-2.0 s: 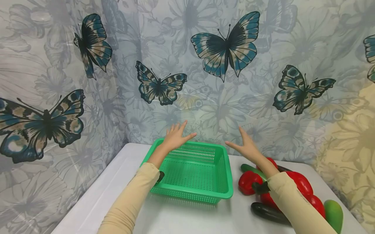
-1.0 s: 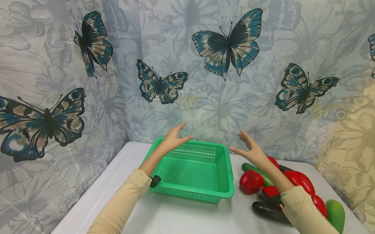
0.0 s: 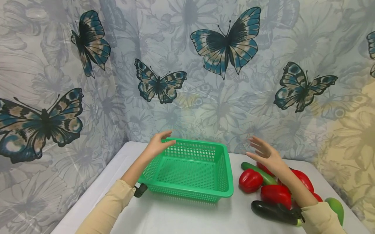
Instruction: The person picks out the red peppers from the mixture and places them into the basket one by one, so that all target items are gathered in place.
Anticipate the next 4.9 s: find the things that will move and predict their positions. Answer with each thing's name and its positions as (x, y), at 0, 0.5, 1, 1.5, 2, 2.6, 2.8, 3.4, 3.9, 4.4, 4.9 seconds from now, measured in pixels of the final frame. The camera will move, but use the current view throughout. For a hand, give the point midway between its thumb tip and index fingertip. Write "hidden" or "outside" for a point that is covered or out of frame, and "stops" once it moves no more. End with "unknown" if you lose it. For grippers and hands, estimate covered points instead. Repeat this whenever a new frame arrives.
left hand: (178, 137) (170, 138) (164, 142) (156, 144) (150, 146) (147, 150) (147, 151) (148, 154) stops
right hand: (256, 145) (268, 147) (281, 151) (293, 154) (303, 161) (305, 167) (303, 170) (304, 176) (305, 179) (306, 180) (305, 175)

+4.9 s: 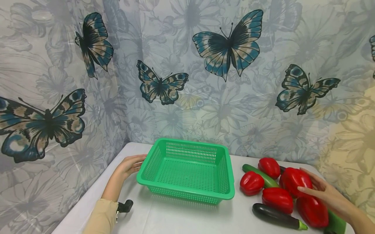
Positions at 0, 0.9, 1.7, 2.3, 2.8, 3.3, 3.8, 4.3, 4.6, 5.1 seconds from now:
red bell pepper: (296, 182) (287, 172) (267, 166) (258, 163) (250, 161) (241, 158) (234, 156) (227, 154) (223, 152) (219, 151)
right hand: (307, 178) (295, 169) (276, 162) (267, 160) (259, 157) (249, 154) (242, 153) (235, 150) (231, 149) (226, 147)

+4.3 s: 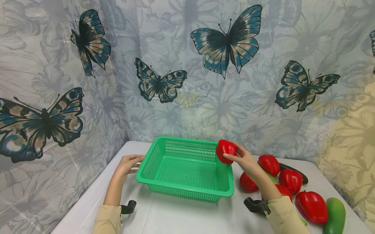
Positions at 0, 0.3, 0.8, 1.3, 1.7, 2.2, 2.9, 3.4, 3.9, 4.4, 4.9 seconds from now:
red bell pepper: (226, 151) (222, 150) (219, 149) (215, 149) (214, 149) (211, 149) (211, 152) (210, 156) (210, 157) (209, 159) (209, 161)
right hand: (235, 148) (230, 147) (225, 145) (220, 145) (218, 145) (216, 146) (214, 150) (214, 154) (215, 156) (214, 158) (214, 159)

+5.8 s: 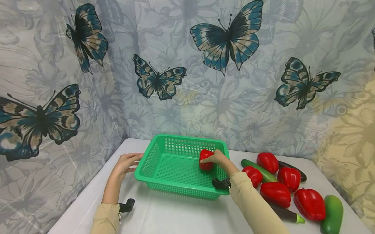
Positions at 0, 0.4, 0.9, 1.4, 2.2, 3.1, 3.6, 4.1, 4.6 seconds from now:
right hand: (213, 159) (213, 160) (213, 161) (212, 161) (213, 158) (212, 153) (211, 151) (214, 150) (225, 150)

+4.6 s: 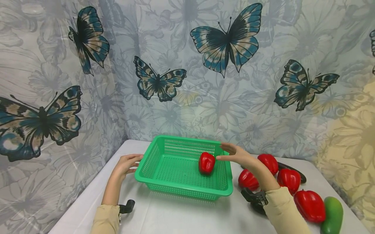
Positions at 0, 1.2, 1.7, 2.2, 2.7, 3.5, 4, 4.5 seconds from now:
right hand: (225, 151) (262, 158) (275, 162) (287, 168) (301, 180) (312, 190) (316, 196) (315, 197)

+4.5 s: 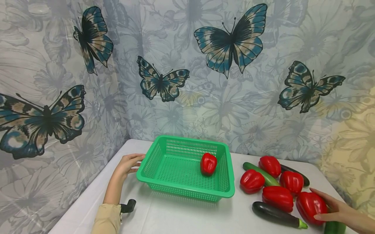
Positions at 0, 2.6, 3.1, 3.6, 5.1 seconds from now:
red bell pepper: (312, 208) hidden (300, 187) (288, 178) (252, 159)

